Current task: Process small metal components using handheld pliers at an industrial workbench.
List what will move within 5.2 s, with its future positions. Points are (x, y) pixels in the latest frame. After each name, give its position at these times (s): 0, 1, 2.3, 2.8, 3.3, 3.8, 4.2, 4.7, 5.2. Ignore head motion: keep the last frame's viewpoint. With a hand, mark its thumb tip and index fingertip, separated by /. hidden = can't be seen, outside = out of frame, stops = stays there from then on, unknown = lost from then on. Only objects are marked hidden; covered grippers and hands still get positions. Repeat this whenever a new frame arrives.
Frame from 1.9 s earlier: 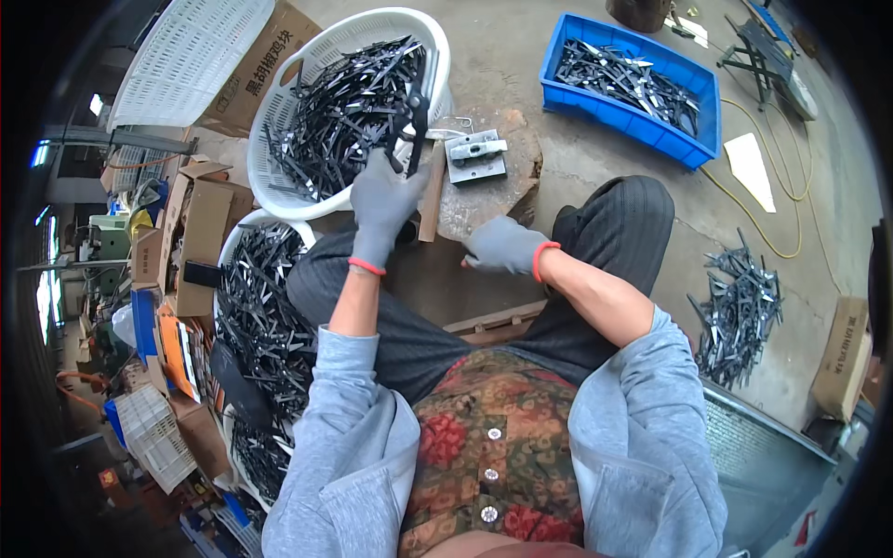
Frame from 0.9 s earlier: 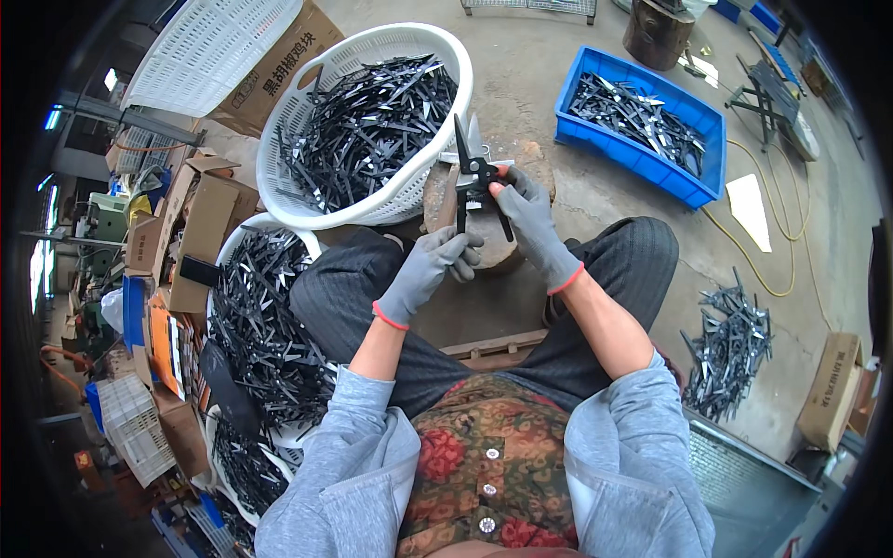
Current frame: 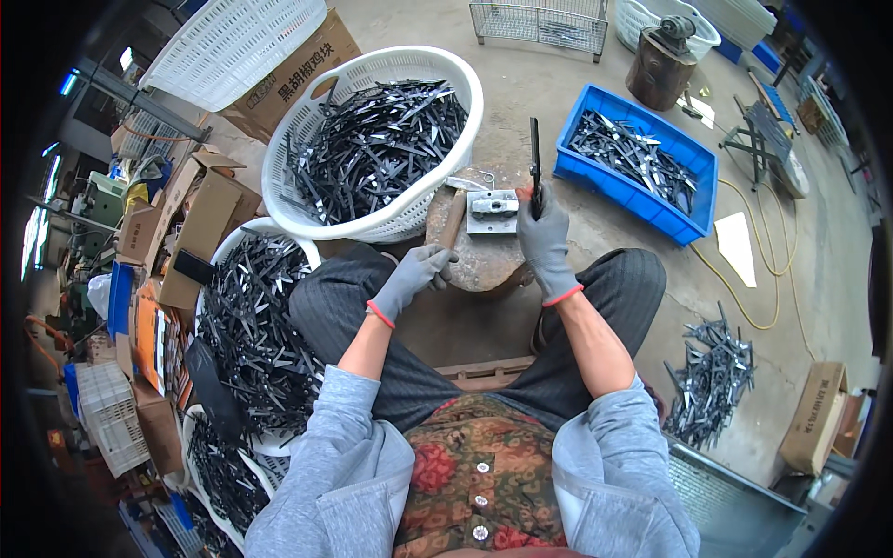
black metal shears: (536, 174) (494, 239) (493, 230) (492, 234) (492, 234) (514, 188) (529, 92) (587, 101) (639, 50)
wooden-handled hammer: (453, 223) (448, 210) (429, 229) (458, 217) (445, 199) (447, 209) (449, 200) stops
left hand: (449, 249)/(454, 262) (441, 231)/(434, 218) (432, 241)/(436, 250) (455, 234)/(441, 238) (448, 216)/(436, 215) (448, 209)/(435, 198) (472, 139)/(483, 169) (535, 182)/(527, 186) (522, 185)/(510, 189)
right hand: (516, 191)/(526, 196) (490, 256)/(487, 257) (497, 239)/(490, 251) (498, 241)/(490, 253) (496, 238)/(489, 249) (511, 202)/(503, 205) (526, 121)/(509, 102) (554, 120)/(550, 124) (608, 71)/(611, 66)

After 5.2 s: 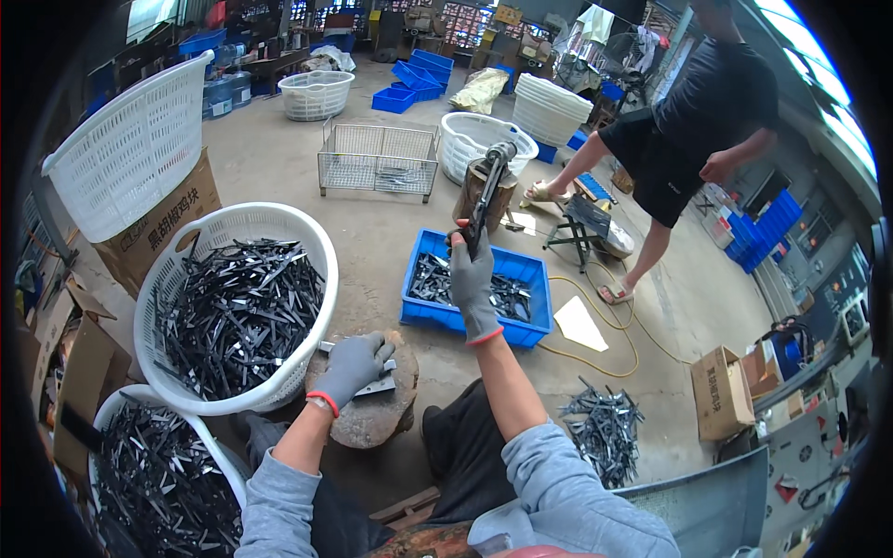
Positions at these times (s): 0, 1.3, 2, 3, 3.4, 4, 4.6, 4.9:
black metal shears: (481, 209) (492, 234) (477, 235) (470, 243) (463, 243) (395, 329) hidden hidden
left hand: (392, 346)/(380, 351) (352, 381)/(342, 381) (333, 388)/(323, 390) (342, 392)/(329, 395) (345, 394)/(332, 400) (342, 394)/(331, 396) (288, 358)/(280, 358) (251, 334)/(248, 335)
right hand: (456, 234)/(458, 228) (466, 239)/(461, 232) (454, 243)/(445, 242) (444, 257)/(432, 255) (438, 255)/(432, 258) (403, 316)/(391, 319) (404, 276)/(382, 276) (413, 270)/(392, 268)

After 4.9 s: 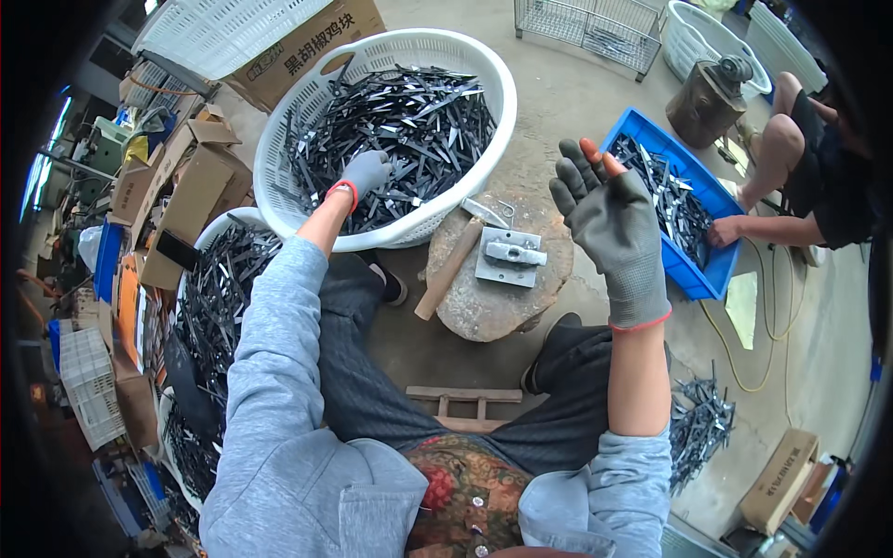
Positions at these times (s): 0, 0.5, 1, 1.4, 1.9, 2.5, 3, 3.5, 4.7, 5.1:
black metal shears: hidden hidden hidden hidden (465, 141) (597, 198) (607, 183) (573, 172) (526, 179) (485, 200)
left hand: (390, 167)/(388, 166) (431, 156)/(425, 151) (431, 154)/(431, 151) (392, 145)/(398, 139) (413, 200)/(449, 184) (531, 238)/(526, 261) (550, 226)/(544, 246) (536, 240)/(536, 261) (517, 263)/(524, 224) (472, 270)/(479, 263)
right hand: (614, 159)/(586, 144) (588, 156)/(562, 141) (569, 161)/(542, 148) (567, 158)/(543, 146) (547, 148)/(476, 173) (600, 198)/(570, 186) (588, 208)/(569, 188) (536, 189)/(530, 207) (481, 221)/(504, 207) (508, 223)/(521, 223)

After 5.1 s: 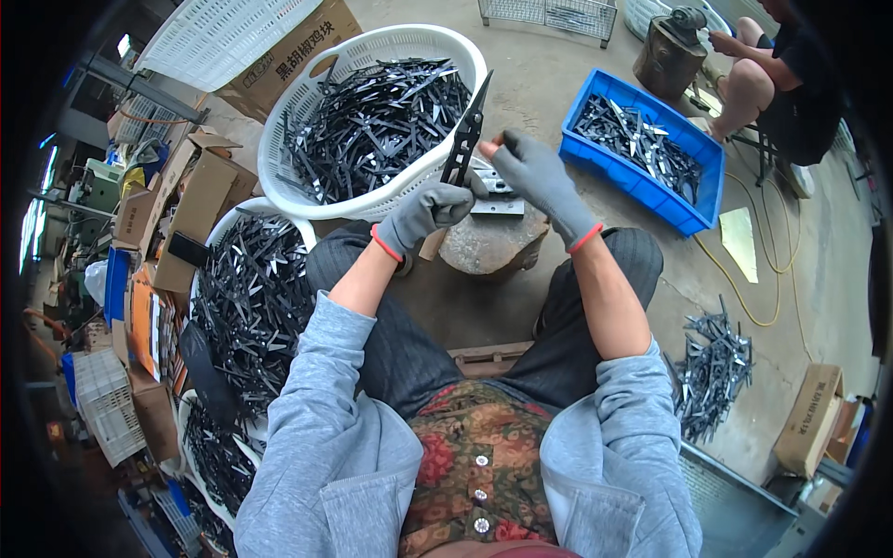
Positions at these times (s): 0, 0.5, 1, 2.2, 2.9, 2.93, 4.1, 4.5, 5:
black metal shears: (466, 137) (480, 187) (478, 176) (451, 135) (448, 125) (456, 127) (538, 110) (597, 102) (620, 97)
left hand: (463, 198)/(469, 192) (453, 229)/(440, 218) (460, 217)/(444, 207) (435, 190)/(414, 176) (460, 173)/(449, 166) (469, 174)/(459, 166) (507, 170)/(500, 195) (440, 162)/(445, 176) (472, 178)/(473, 187)
right hand: (487, 147)/(500, 152) (559, 113)/(562, 121) (609, 103)/(597, 107) (644, 115)/(625, 114) (511, 135)/(504, 140) (500, 139)/(495, 139) (516, 116)/(515, 133) (569, 106)/(564, 119) (584, 101)/(577, 112)

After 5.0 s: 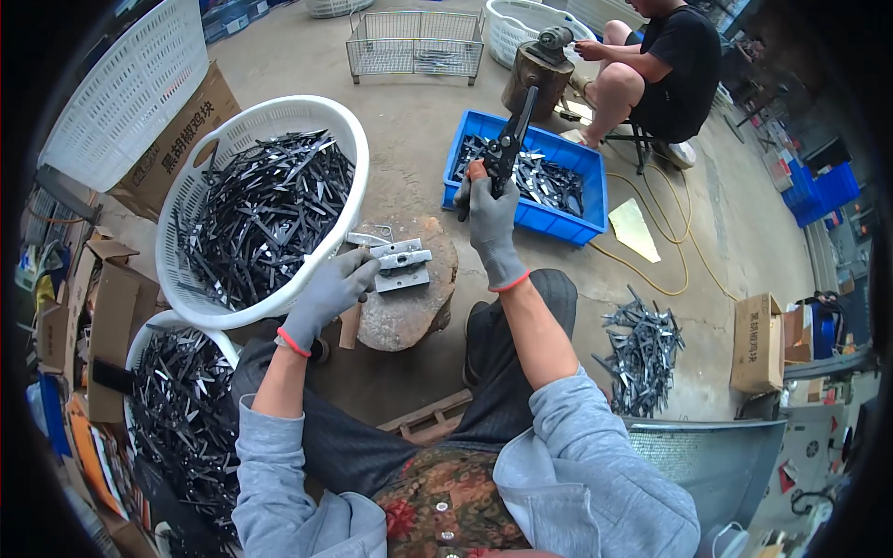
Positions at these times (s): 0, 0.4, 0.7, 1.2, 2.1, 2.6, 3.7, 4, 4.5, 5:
black metal shears: (507, 151) (503, 152) (489, 156) (416, 259) (409, 280) (409, 279) (431, 194) (418, 167) (440, 173) (415, 205)
wooden-handled hammer: (353, 300) (353, 300) (353, 300) (353, 300) (378, 254) (381, 276) hidden hidden (347, 279) (355, 262)
left hand: (375, 261)/(377, 268) (404, 264)/(402, 265) (419, 263)/(419, 260) (399, 294)/(405, 299) (377, 284)/(375, 287) (387, 293)/(376, 290) (383, 265)/(388, 289) (387, 245)/(396, 268) (422, 270)/(416, 281) (360, 256)/(340, 258)
right hand: (473, 163)/(466, 174) (473, 171)/(475, 177) (456, 176)/(464, 174) (428, 243)/(418, 256) (416, 283)/(417, 304) (417, 282)/(418, 303) (428, 215)/(417, 213) (424, 202)/(379, 199) (419, 200)/(420, 205) (410, 248)/(405, 227)

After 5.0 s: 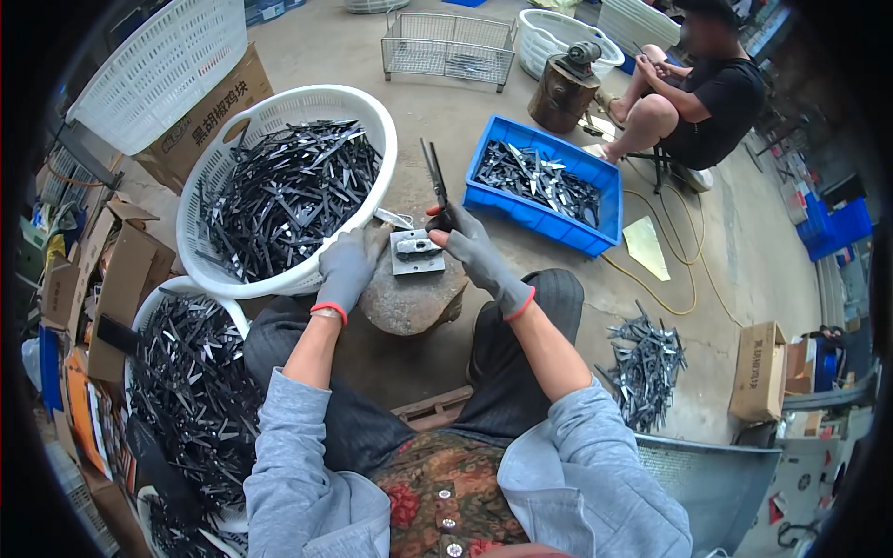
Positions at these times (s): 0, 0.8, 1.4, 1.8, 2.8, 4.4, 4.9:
black metal shears: (440, 195) (447, 268) (449, 267) (447, 264) (466, 240) hidden hidden
wooden-handled hammer: (375, 246) (386, 233) (415, 260) (411, 250) (380, 249) hidden hidden
left hand: (381, 241)/(360, 241) (382, 250)/(386, 262) (413, 280)/(400, 281) (407, 269)/(394, 267) (386, 260)/(380, 247) (226, 300)/(170, 225) (209, 297)/(181, 259)
right hand: (431, 234)/(428, 215) (457, 293)/(473, 266) (459, 292)/(476, 259) (459, 293)/(475, 259) (450, 260)/(453, 262) unknown

